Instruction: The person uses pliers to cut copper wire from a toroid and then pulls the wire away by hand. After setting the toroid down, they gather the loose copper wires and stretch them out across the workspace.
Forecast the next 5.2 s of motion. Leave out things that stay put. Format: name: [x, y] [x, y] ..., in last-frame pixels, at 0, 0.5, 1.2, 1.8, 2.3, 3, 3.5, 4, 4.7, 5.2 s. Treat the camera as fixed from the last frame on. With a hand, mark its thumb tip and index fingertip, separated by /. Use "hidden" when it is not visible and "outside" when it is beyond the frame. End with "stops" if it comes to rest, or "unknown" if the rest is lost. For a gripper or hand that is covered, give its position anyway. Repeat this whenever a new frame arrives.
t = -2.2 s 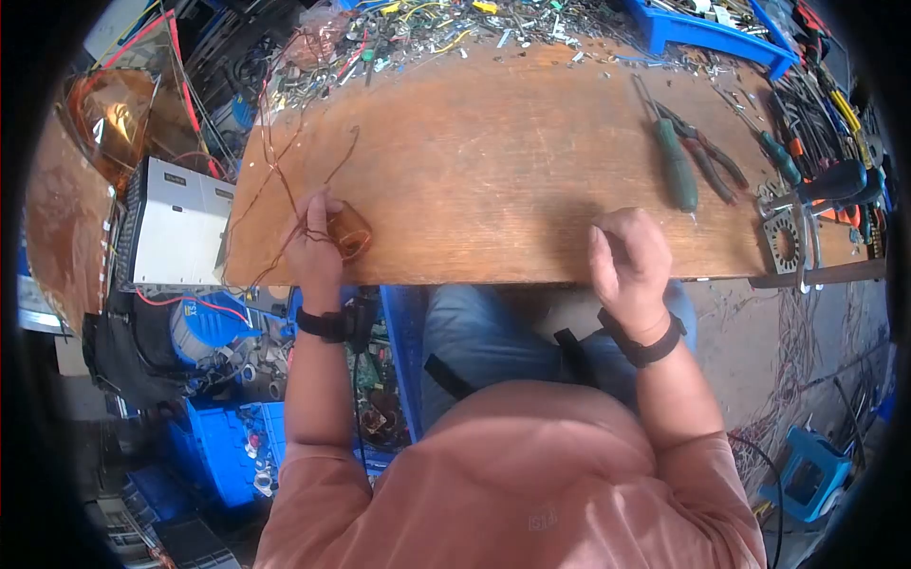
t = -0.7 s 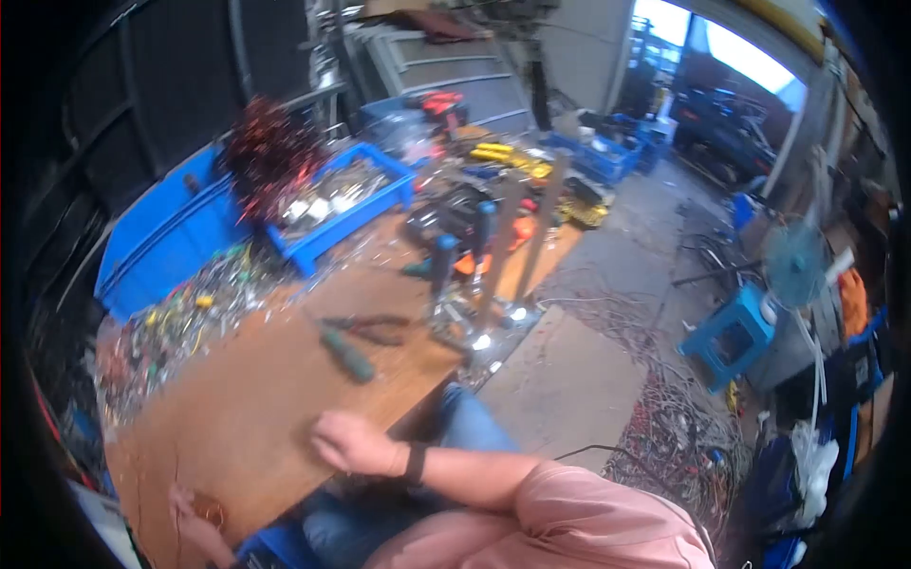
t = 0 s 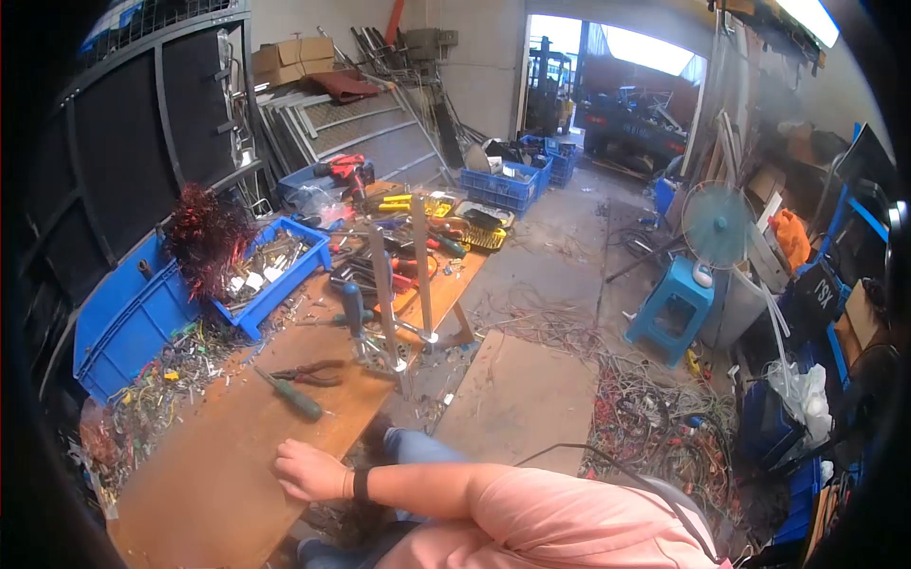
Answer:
copper-wound toroid coil: [210, 559] [210, 559] [210, 559] [210, 559] [210, 559] [201, 564] [216, 541] [201, 530] [187, 509] [198, 529]
loose copper wire strands: hidden hidden hidden hidden hidden hidden hidden hidden [154, 538] [222, 484]
left hand: [177, 543]/[185, 542] [180, 543]/[178, 537] [181, 545]/[177, 539] [180, 545]/[177, 539] [177, 552]/[171, 545] outside/[180, 562] [183, 561]/[206, 564] [198, 565]/[215, 551] outside/[233, 552] [176, 540]/[186, 521]
right hand: [287, 482]/[287, 470] [283, 482]/[273, 460] [279, 483]/[269, 465] [280, 481]/[275, 464] [277, 483]/[271, 472] outside/[197, 546] [226, 553]/[222, 530] [200, 532]/[206, 529] [188, 518]/[190, 511] [205, 543]/[199, 528]

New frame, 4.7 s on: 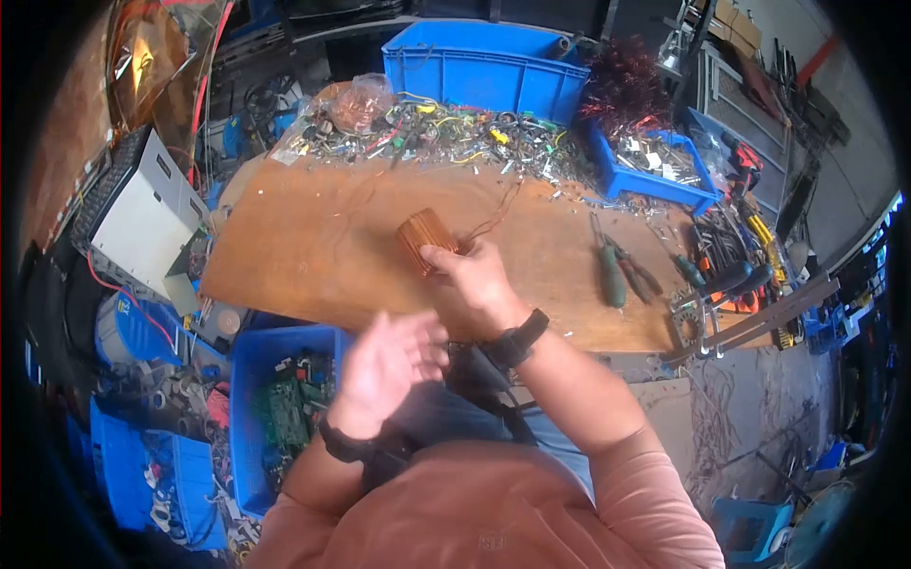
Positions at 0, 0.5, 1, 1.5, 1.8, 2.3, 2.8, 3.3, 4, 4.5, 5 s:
copper-wound toroid coil: [427, 239] [417, 263] [405, 272] [403, 267] [385, 252] [369, 254] [390, 255] [409, 256] hidden hidden hidden
loose copper wire strands: [349, 220] [515, 268] [484, 225] [472, 206] [496, 211] [437, 314] [446, 307] [454, 300] [440, 302] stops
red-handled pliers: [635, 270] [635, 270] [635, 270] [635, 270] [635, 270] [635, 270] [635, 270] [635, 270] [629, 263] [651, 248] [486, 297]
left hand: [377, 311]/[434, 319] [383, 249]/[417, 247] [389, 236]/[400, 237] [391, 230]/[400, 229] [358, 225]/[373, 222] [339, 233]/[352, 227] [374, 233]/[371, 229] [409, 242]/[397, 227] [441, 253]/[439, 249] stops
right hand: [426, 248]/[429, 243] [412, 282]/[415, 263] [460, 287]/[475, 281] [445, 284]/[457, 272] [433, 257]/[457, 252] [455, 261]/[465, 261] [483, 253]/[484, 256] [484, 243]/[485, 243] [633, 268]/[647, 271] [646, 275]/[652, 272] [482, 332]/[478, 331]

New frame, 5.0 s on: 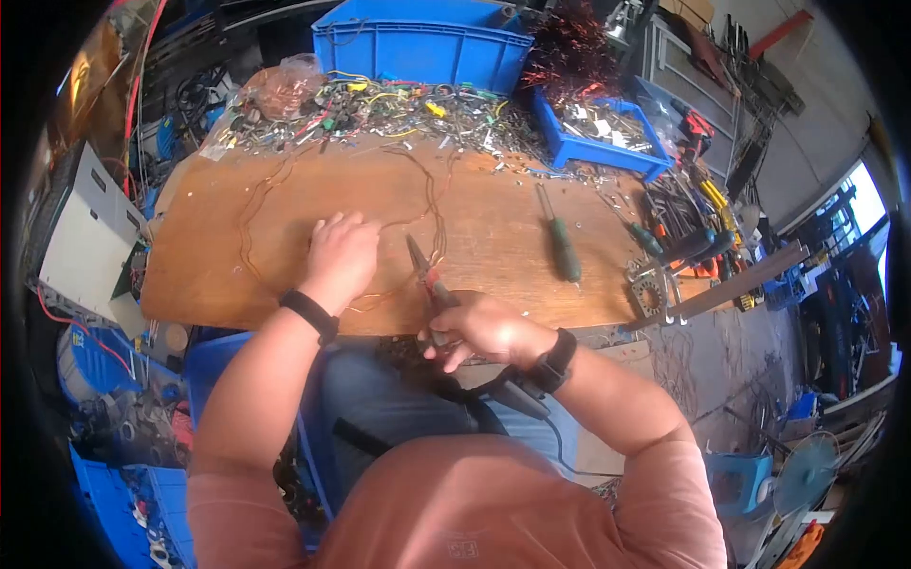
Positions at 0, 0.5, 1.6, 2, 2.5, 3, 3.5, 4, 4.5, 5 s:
loose copper wire strands: [399, 289] [399, 289] [399, 289] [399, 289] [399, 289] [399, 289] [399, 289] [423, 274] [422, 282] [427, 285]
red-handled pliers: [433, 284] [421, 255] [402, 231] [400, 225] [411, 231] [420, 224] [424, 241] [574, 233] [582, 212] [596, 233]
left hand: [371, 239]/[371, 236] [371, 234]/[368, 240] [368, 232]/[368, 235] [364, 231]/[364, 237] [376, 231]/[370, 238] [379, 233]/[371, 225] [405, 292]/[395, 294] [400, 292]/[396, 293] [402, 299]/[398, 299] [414, 306]/[406, 300]
right hand: [432, 324]/[428, 322] [426, 297]/[430, 300] [393, 255]/[405, 275] [400, 254]/[408, 275] [406, 259]/[430, 261] [417, 249]/[435, 263] [442, 273]/[446, 271] [584, 247]/[582, 246] [580, 222]/[592, 212] [529, 371]/[526, 358]

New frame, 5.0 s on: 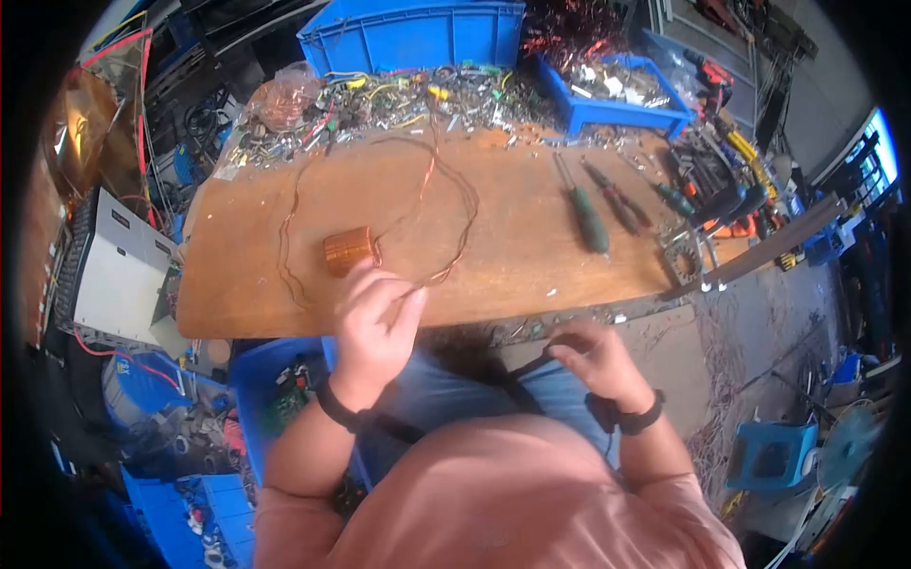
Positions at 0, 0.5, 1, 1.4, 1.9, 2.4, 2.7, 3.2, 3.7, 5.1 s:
loose copper wire strands: [438, 276] [454, 280] [454, 280] [454, 280] [454, 280] [464, 232] [412, 208] [398, 297] [450, 233] outside
left hand: [423, 301]/[414, 296] [547, 418]/[543, 403] [550, 410]/[548, 397] [551, 412]/[547, 403] [537, 407]/[536, 397] [445, 292]/[440, 277] [431, 296]/[432, 291] [350, 344]/[323, 359] [214, 450]/[170, 458] unknown
right hand: [558, 354]/[554, 340] [559, 341]/[529, 364] [544, 352]/[526, 362] [537, 366]/[525, 364] [540, 356]/[526, 347] [461, 159]/[451, 169] [427, 123]/[411, 131] [424, 69]/[412, 100] [598, 113]/[575, 119] [789, 227]/[754, 236]

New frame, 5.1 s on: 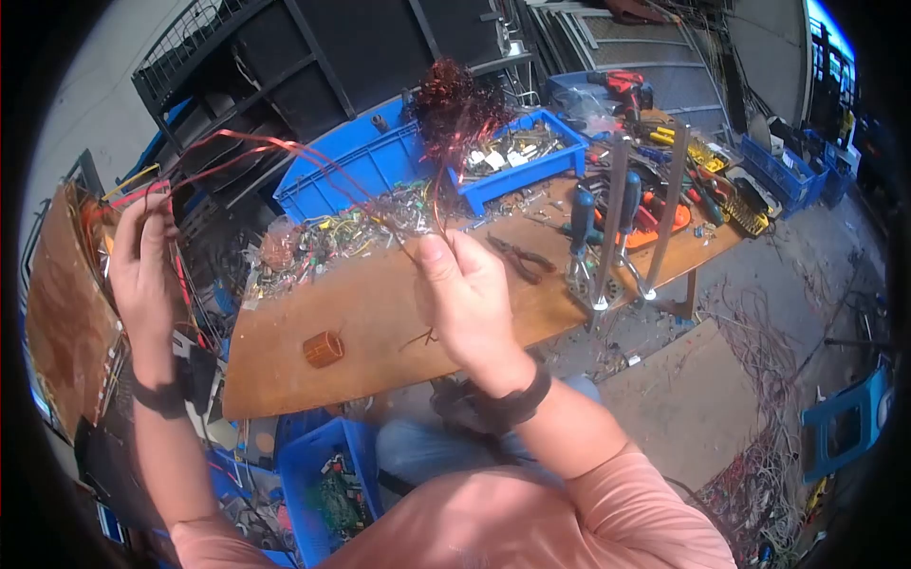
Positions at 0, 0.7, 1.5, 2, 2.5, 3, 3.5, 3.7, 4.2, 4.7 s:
loose copper wire strands: [302, 151] [339, 297] [309, 338] [364, 437] [400, 359] [350, 398] [275, 386] [285, 388] [358, 383] [402, 358]
left hand: [145, 208]/[160, 204] [232, 305]/[314, 253] [366, 331]/[363, 376] [408, 479]/[417, 469] [418, 452]/[430, 436] [261, 355]/[331, 337] [295, 386]/[319, 403] [308, 403]/[306, 437] [410, 472]/[385, 490] [413, 454]/[405, 476]
right hand: [424, 238]/[410, 262] [349, 358]/[342, 346] [382, 393]/[366, 322] [431, 400]/[317, 362] [354, 358]/[387, 404] [309, 440]/[339, 452] [312, 495]/[303, 475] [333, 500]/[314, 482] [420, 362]/[339, 373] [371, 367]/[392, 405]

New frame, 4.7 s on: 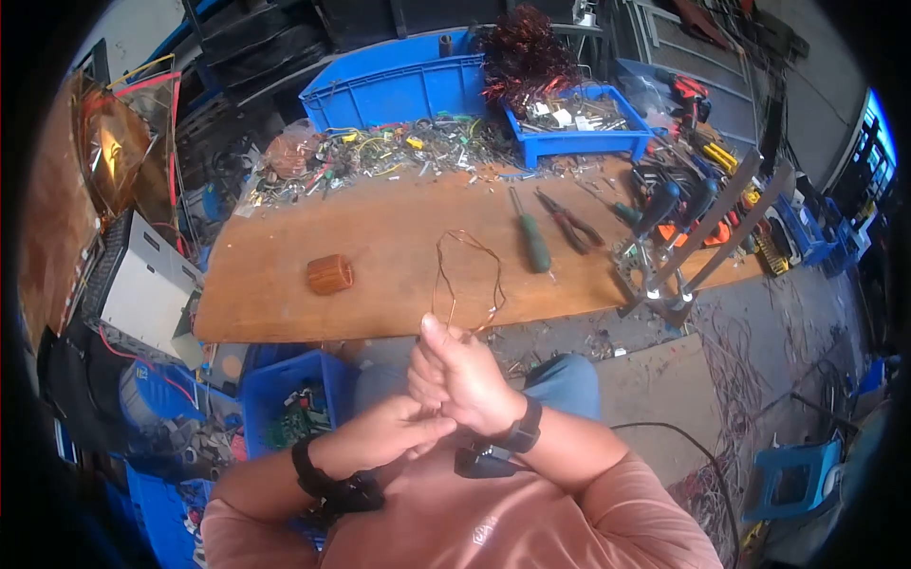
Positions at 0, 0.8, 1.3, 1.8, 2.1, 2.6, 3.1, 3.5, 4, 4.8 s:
loose copper wire strands: [455, 306] [478, 316] [477, 378] [489, 407] [467, 401] [349, 419] [310, 216] [322, 161] [336, 157] [353, 144]
left hand: [455, 425]/[439, 450] [442, 449]/[427, 464] [395, 490]/[389, 489] [405, 484]/[389, 483] [401, 476]/[385, 473] [332, 451]/[328, 442] [247, 340]/[239, 321] [277, 284]/[283, 294] [342, 277]/[349, 291] [305, 286]/[318, 330]
right hand: [430, 314]/[445, 365] [521, 301]/[498, 344] [540, 278]/[478, 276] [527, 274]/[504, 325] [489, 258]/[488, 306] [365, 443]/[322, 370] [413, 242]/[414, 240] [408, 213]/[407, 237] [393, 253]/[387, 288] [471, 311]/[414, 336]

